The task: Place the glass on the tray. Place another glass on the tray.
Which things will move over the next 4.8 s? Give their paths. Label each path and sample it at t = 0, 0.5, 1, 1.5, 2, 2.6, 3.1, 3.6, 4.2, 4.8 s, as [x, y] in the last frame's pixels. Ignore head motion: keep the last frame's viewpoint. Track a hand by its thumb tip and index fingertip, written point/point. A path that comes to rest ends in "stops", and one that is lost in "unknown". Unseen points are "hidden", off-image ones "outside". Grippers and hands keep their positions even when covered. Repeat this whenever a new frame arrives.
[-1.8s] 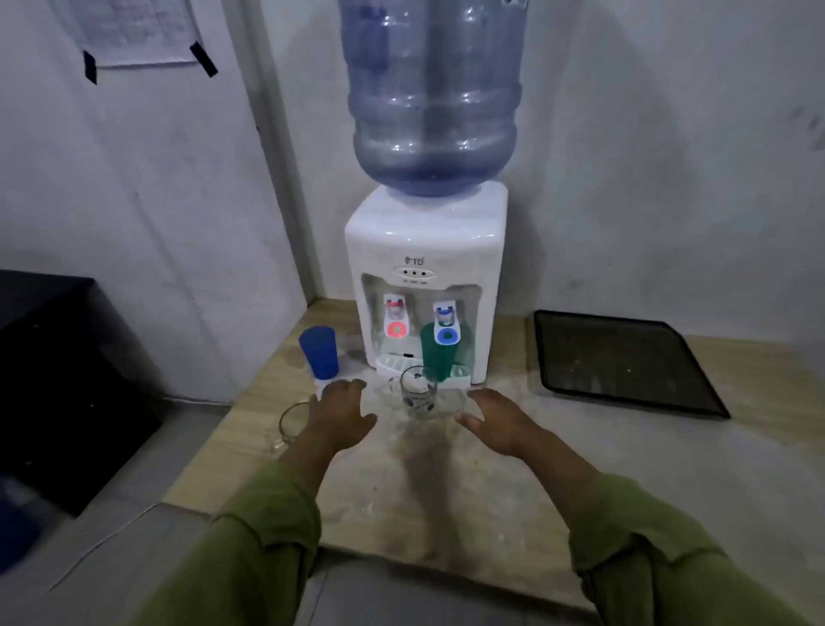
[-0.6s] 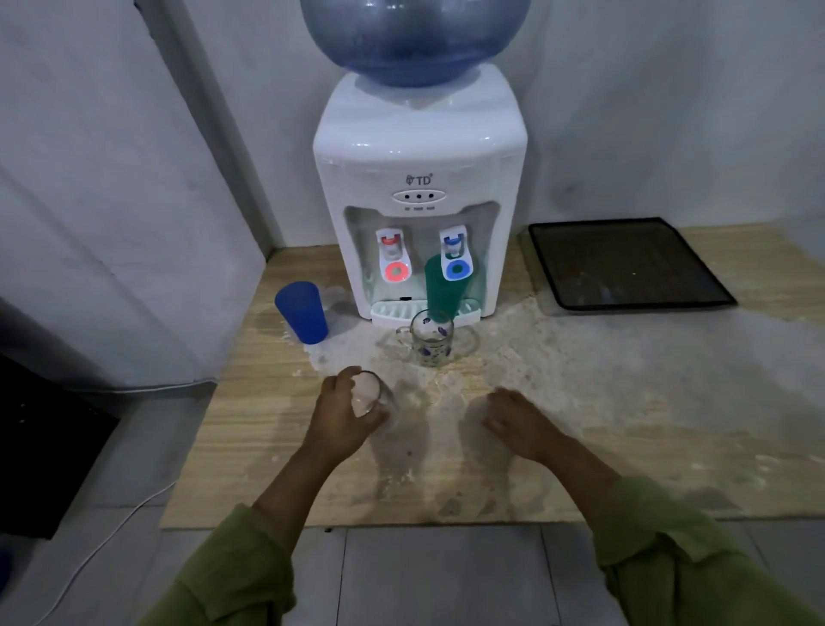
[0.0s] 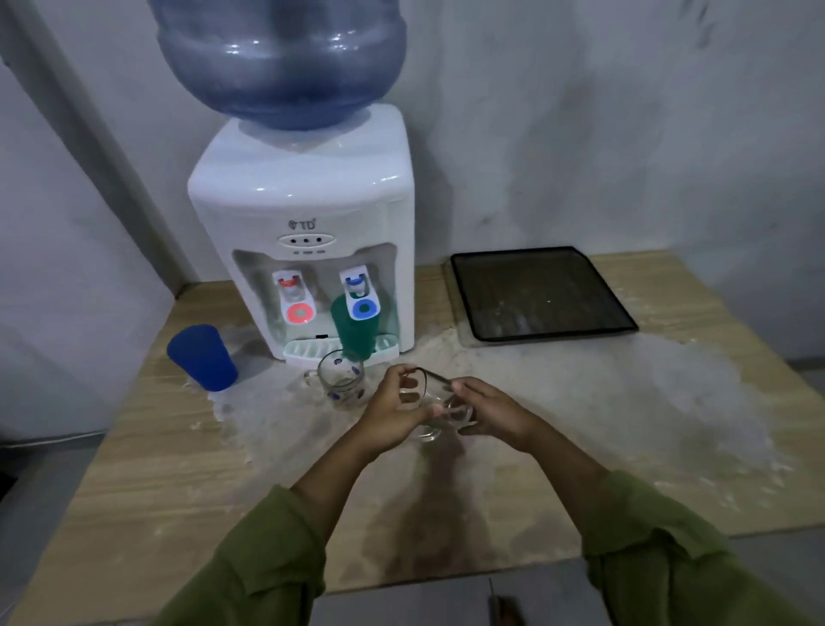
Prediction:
plain clear glass mug: [431, 403] [500, 321] [518, 299] stops
glass mug with blue pattern: [342, 377] [342, 377] [342, 377] [342, 377] [342, 377] [347, 373] [377, 373] [447, 310] [479, 251] [493, 260]
left hand: [440, 406]/[417, 367] [498, 324]/[466, 305] [482, 334]/[473, 327] [483, 349]/[474, 340] [383, 426]/[379, 420] [329, 451]/[302, 424] [338, 413]/[337, 405] [431, 316]/[447, 316] [474, 242]/[452, 245] [507, 267]/[489, 241]
right hand: [452, 383]/[441, 390] [508, 308]/[501, 300] [508, 310]/[500, 285] [509, 314]/[501, 286] [460, 339]/[458, 319] [331, 394]/[352, 350] [356, 388]/[383, 357] [446, 317]/[459, 298] [537, 257]/[536, 255] [542, 324]/[537, 293]

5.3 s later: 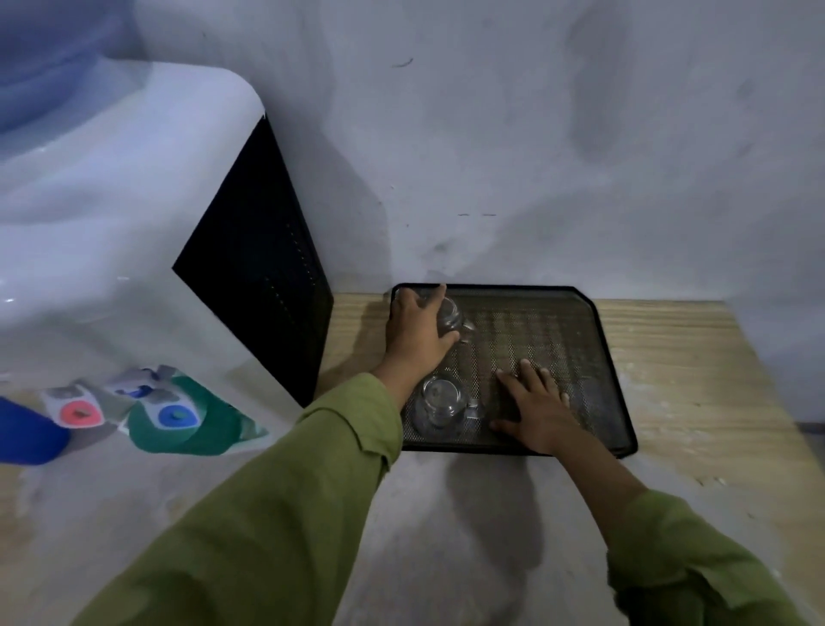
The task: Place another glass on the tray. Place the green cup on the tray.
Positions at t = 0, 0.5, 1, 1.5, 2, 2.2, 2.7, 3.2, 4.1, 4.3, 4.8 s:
green plastic cup: [187, 423] [187, 423] [187, 423] [190, 423] [199, 452] [226, 478] [364, 398] [507, 306] [528, 322] [530, 322] [523, 322]
left hand: [459, 334]/[440, 283] [394, 397]/[382, 366] [220, 523]/[211, 492] [200, 464]/[160, 410] [221, 486]/[182, 438] [250, 519]/[206, 477] [376, 424]/[347, 393] [510, 335]/[482, 293] [545, 332]/[527, 273] [536, 333]/[521, 288] [403, 430]/[396, 404]
right hand: [490, 422]/[499, 368] [497, 359]/[500, 345] [331, 441]/[331, 407] [310, 565]/[331, 485] [350, 526]/[357, 496] [410, 512]/[407, 495] [533, 453]/[534, 439] [555, 428]/[573, 387] [553, 430]/[573, 384] [559, 428]/[580, 388] [491, 464]/[505, 451]

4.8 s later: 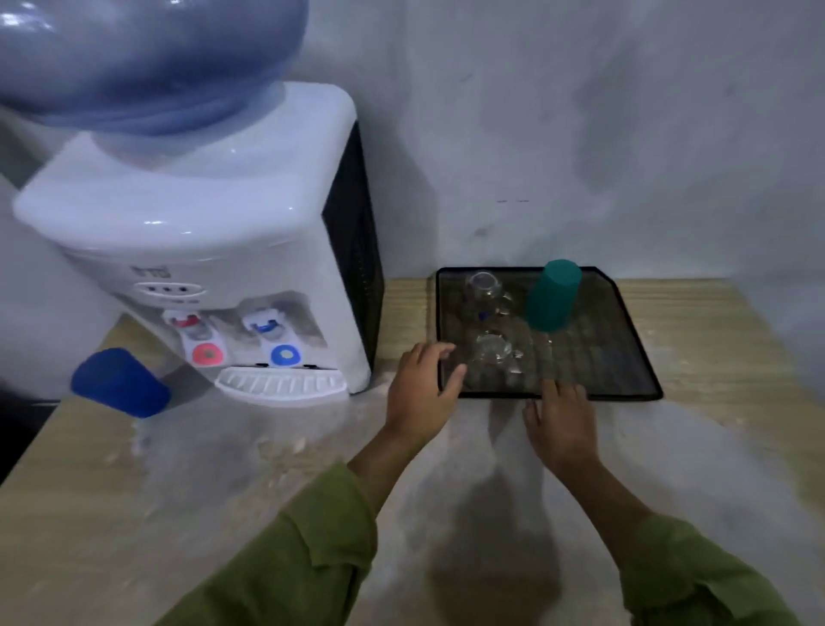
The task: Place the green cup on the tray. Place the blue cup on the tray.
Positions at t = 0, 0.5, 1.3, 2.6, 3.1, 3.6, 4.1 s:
blue plastic cup: [121, 382] [121, 382] [139, 377] [363, 392] [547, 320] [559, 355] [555, 358]
left hand: [462, 366]/[453, 349] [230, 464]/[225, 447] [148, 495]/[120, 463] [359, 421]/[319, 385] [468, 424]/[446, 390] [482, 453]/[453, 394] [482, 453]/[454, 391]
right hand: [532, 406]/[543, 396] [344, 451]/[353, 437] [114, 405]/[117, 386] [353, 471]/[374, 398] [548, 371]/[592, 336] [571, 371]/[592, 330] [563, 355]/[578, 320]

